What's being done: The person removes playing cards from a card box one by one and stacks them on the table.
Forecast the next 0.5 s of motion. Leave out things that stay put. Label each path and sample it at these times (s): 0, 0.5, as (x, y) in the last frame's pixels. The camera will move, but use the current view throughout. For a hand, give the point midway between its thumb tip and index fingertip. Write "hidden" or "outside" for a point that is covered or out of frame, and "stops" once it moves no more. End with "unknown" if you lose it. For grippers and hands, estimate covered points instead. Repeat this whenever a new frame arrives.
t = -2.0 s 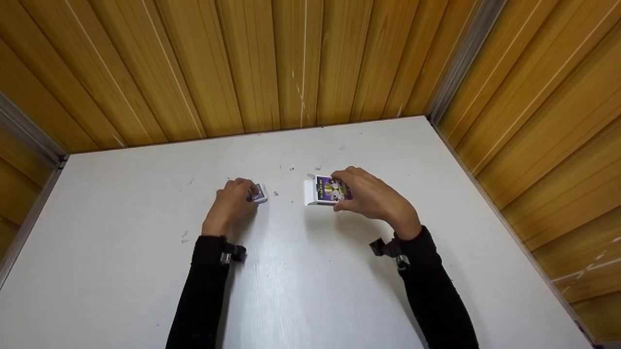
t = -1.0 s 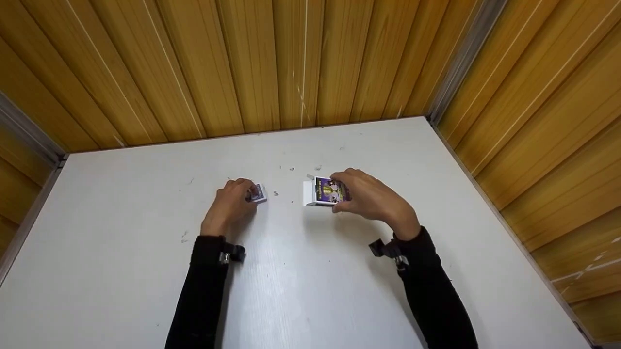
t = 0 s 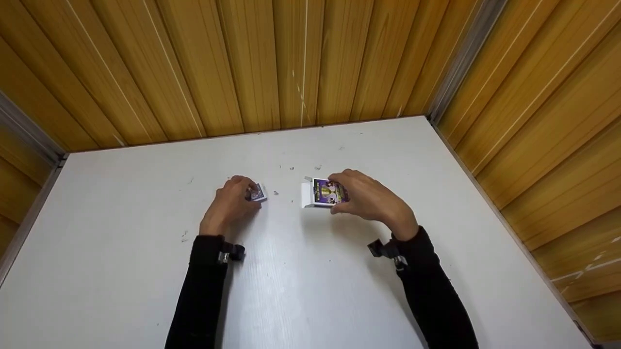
left hand: (261, 200) (269, 175)

